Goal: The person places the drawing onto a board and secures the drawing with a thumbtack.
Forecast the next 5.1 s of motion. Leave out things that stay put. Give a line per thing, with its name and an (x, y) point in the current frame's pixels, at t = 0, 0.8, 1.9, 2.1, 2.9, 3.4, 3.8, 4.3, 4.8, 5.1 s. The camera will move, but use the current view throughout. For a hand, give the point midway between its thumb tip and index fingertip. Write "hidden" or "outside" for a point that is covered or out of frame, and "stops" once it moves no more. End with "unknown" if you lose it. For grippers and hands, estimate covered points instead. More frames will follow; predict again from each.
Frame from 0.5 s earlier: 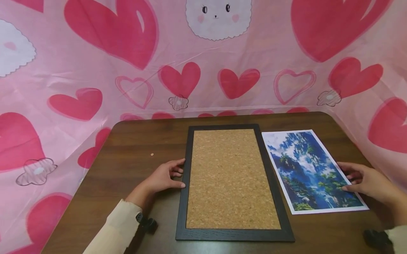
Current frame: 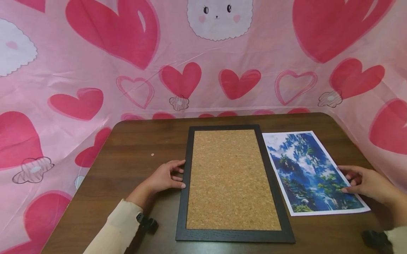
blue landscape drawing: (307, 170) (308, 166) (303, 147) (303, 147) (304, 150) (288, 157) (288, 155) (278, 159) (278, 158) (277, 162)
left hand: (185, 175) (185, 175) (185, 175) (191, 176) (215, 159) (216, 159) (223, 162) (224, 162) (228, 159) (228, 158)
right hand: (344, 181) (350, 178) (348, 164) (346, 164) (349, 164) (328, 166) (326, 162) (316, 168) (315, 170) (314, 176)

